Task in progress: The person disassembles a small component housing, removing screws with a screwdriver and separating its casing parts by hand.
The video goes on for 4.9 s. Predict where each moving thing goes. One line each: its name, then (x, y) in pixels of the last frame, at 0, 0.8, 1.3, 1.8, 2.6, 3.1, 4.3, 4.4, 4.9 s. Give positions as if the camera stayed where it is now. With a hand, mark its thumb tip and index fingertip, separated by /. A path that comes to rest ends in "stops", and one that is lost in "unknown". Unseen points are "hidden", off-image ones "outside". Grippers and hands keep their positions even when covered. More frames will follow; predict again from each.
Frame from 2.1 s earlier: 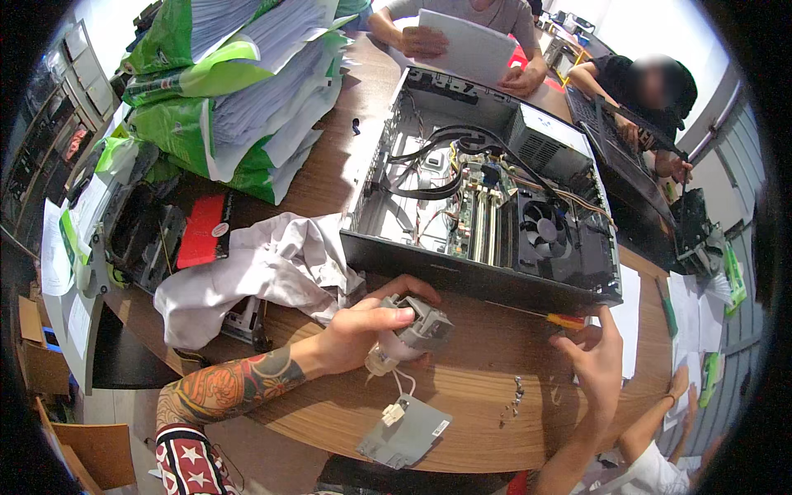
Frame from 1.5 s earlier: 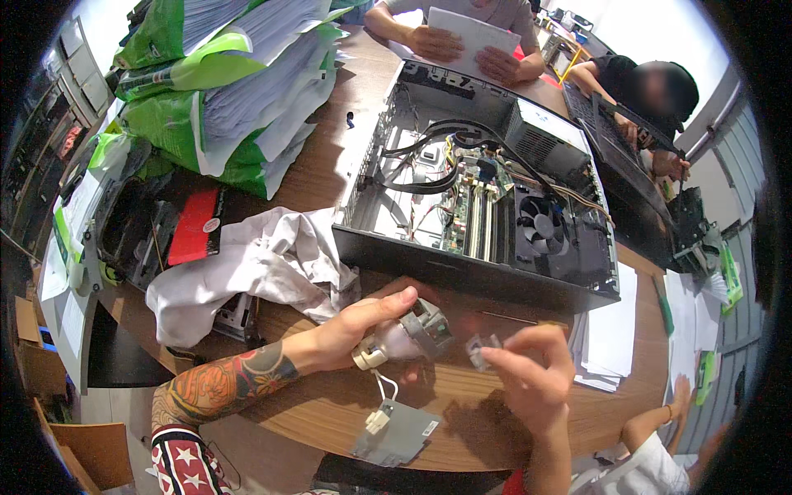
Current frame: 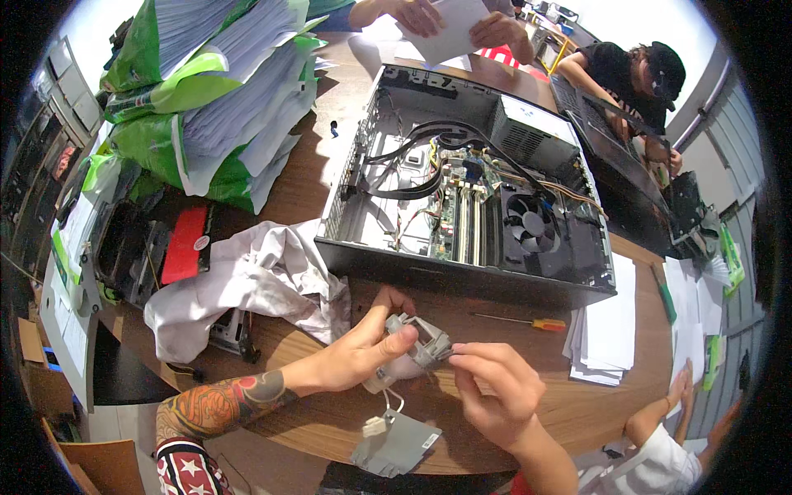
gray component housing with wired connector: (415, 349) (411, 360) (411, 350) (393, 348) (388, 345) (389, 346) (397, 344) (396, 341) (404, 345)
red and yellow screwdriver: (532, 323) (532, 323) (532, 323) (532, 323) (594, 309) (560, 352) (550, 345) (547, 341) (522, 353)
small screw: hidden hidden hidden hidden hidden hidden (449, 343) (445, 322) (419, 340)
left hand: (408, 328)/(412, 311) (406, 326)/(416, 324) (427, 369)/(418, 324) (400, 347)/(396, 319) (404, 338)/(389, 308) (402, 340)/(386, 315) (417, 363)/(397, 315) (416, 361)/(396, 313) (420, 368)/(404, 312)
right hand: (458, 369)/(458, 358) (447, 375)/(453, 356) (439, 369)/(448, 354) (539, 335)/(554, 320) (595, 317)/(595, 307) (562, 358)/(566, 347) (556, 352)/(564, 341) (551, 354)/(563, 342) (526, 366)/(536, 354)

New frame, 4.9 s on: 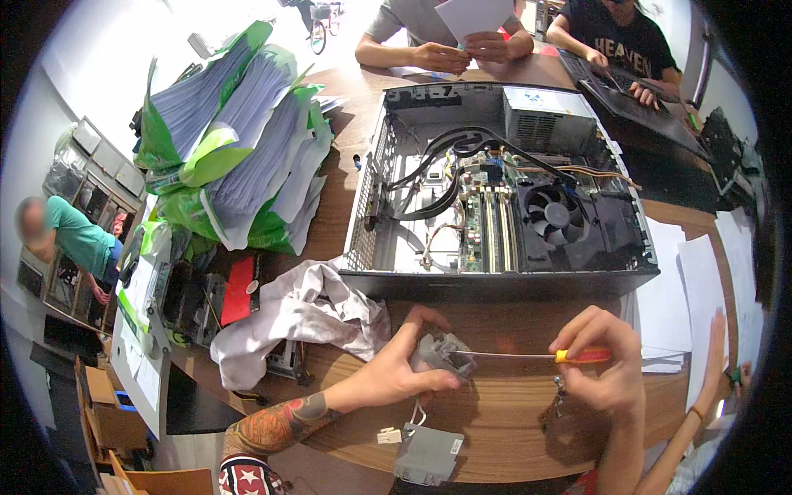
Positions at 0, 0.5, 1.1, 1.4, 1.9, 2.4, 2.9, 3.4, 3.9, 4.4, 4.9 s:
gray component housing with wired connector: (442, 358) (444, 358) (445, 358) (448, 358) (442, 359) (445, 359) (443, 362) (443, 361) (445, 360) (448, 376) (452, 380)
red and yellow screwdriver: (553, 356) (553, 357) (551, 358) (554, 357) (551, 360) (552, 362) (575, 350) (578, 345) (580, 346) (503, 368) (492, 375)
small screw: (450, 353) (453, 355) hidden hidden hidden hidden (469, 350) (474, 330) (475, 337) (408, 308) (401, 324)
left hand: (457, 379)/(441, 326) (459, 388)/(444, 323) (459, 382)/(447, 328) (458, 381)/(449, 324) (457, 372)/(446, 319) (443, 363)/(446, 328) (442, 365)/(445, 331) (441, 362)/(445, 330) (444, 367)/(445, 330) (451, 401)/(449, 343) (456, 410)/(454, 349)
right hand: (564, 368)/(571, 355) (564, 370)/(571, 358) (563, 369)/(570, 358) (564, 370)/(572, 358) (564, 374)/(571, 360) (565, 375)/(572, 363) (587, 362)/(596, 341) (591, 353)/(601, 335) (591, 353)/(600, 336) (487, 403)/(489, 380) (474, 402)/(478, 386)

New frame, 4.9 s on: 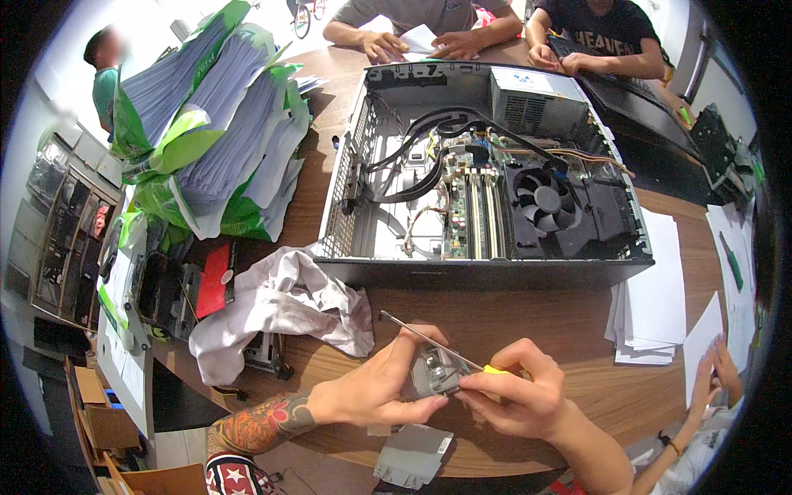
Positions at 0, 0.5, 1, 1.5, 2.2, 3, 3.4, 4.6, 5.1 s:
gray component housing with wired connector: (437, 372) (439, 376) (438, 378) (439, 376) (433, 368) (425, 347) stops
red and yellow screwdriver: (479, 368) (478, 370) (478, 371) (478, 370) (501, 356) (560, 323) (571, 357) (529, 389) (544, 390)
small screw: (382, 314) (380, 318) (380, 316) (382, 315) (407, 288) (476, 242) (464, 345) hidden hidden
left hand: (442, 404)/(439, 339) (441, 407)/(440, 341) (438, 409)/(441, 341) (439, 408)/(442, 342) (437, 393)/(430, 330) (424, 352)/(417, 313) (428, 349)/(419, 310) (432, 360)/(423, 312) (432, 362)/(423, 313)
right hand: (462, 395)/(465, 379) (460, 400)/(466, 383) (460, 401)/(466, 384) (461, 400)/(467, 384) (491, 388)/(487, 371) (563, 339)/(585, 319) (577, 362)/(588, 344) (527, 414)/(544, 389) (547, 410)/(563, 384)

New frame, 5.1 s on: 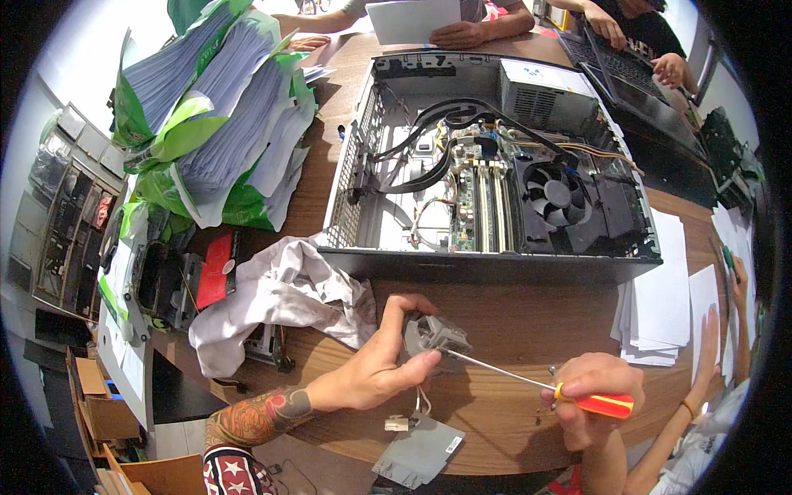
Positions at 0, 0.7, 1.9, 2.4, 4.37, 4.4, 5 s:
red and yellow screwdriver: (552, 389) (558, 388) (563, 387) (569, 386) (574, 386) stops
left hand: (437, 357)/(429, 307) (439, 362)/(431, 308) (442, 370)/(436, 312) (446, 376)/(436, 313) (422, 339)/(424, 304) stops
right hand: (554, 409)/(571, 383) (565, 414)/(577, 379) (569, 408)/(579, 379) (576, 404)/(589, 377) (585, 408)/(599, 384) stops

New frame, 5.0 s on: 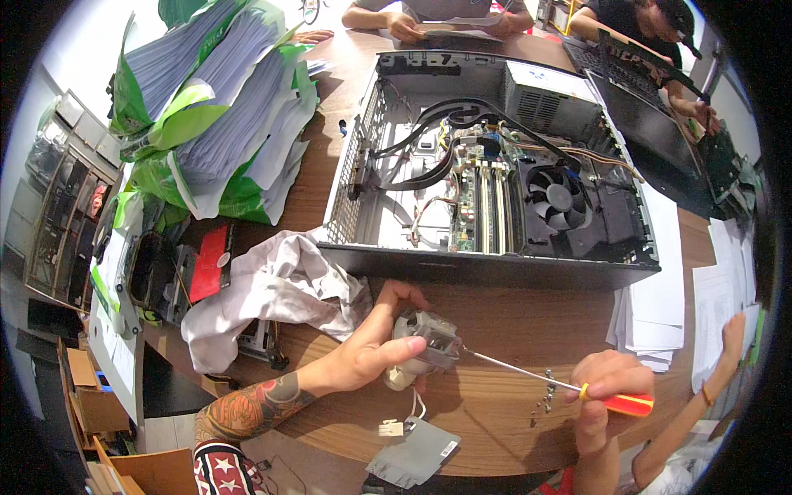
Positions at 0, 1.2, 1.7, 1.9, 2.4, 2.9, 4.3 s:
red and yellow screwdriver: (575, 389) (575, 391) (570, 389) (570, 389) (570, 390) (569, 391) (555, 399)
left hand: (423, 343)/(423, 303) (436, 363)/(426, 305) (436, 363)/(424, 301) (435, 364)/(424, 302) (435, 363)/(425, 305) (438, 362)/(424, 306) (432, 357)/(414, 305)
right hand: (585, 409)/(598, 385) (582, 413)/(597, 389) (578, 411)/(594, 386) (574, 414)/(591, 388) (577, 413)/(594, 386) (574, 417)/(594, 389) (548, 419)/(567, 405)

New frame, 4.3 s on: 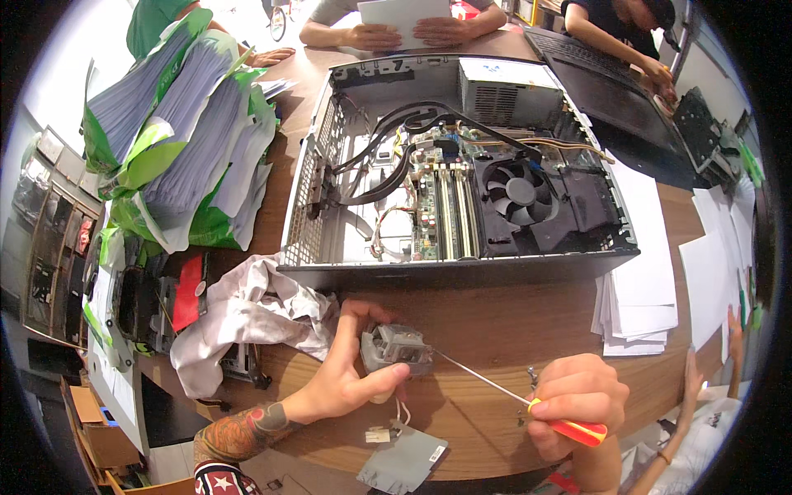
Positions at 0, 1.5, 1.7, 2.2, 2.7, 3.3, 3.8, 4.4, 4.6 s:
gray component housing with wired connector: (395, 350) (392, 353) (388, 354) (384, 360) stops
left hand: (404, 367)/(382, 317) (414, 373)/(381, 324) (413, 373)/(376, 326) (405, 377)/(382, 334) (416, 382)/(384, 335) stops
right hand: (523, 423)/(541, 408) (540, 421)/(555, 400) (534, 419)/(549, 402) (524, 414)/(555, 387) (522, 408)/(553, 380) (525, 409)/(557, 381) (543, 415)/(557, 384) unknown

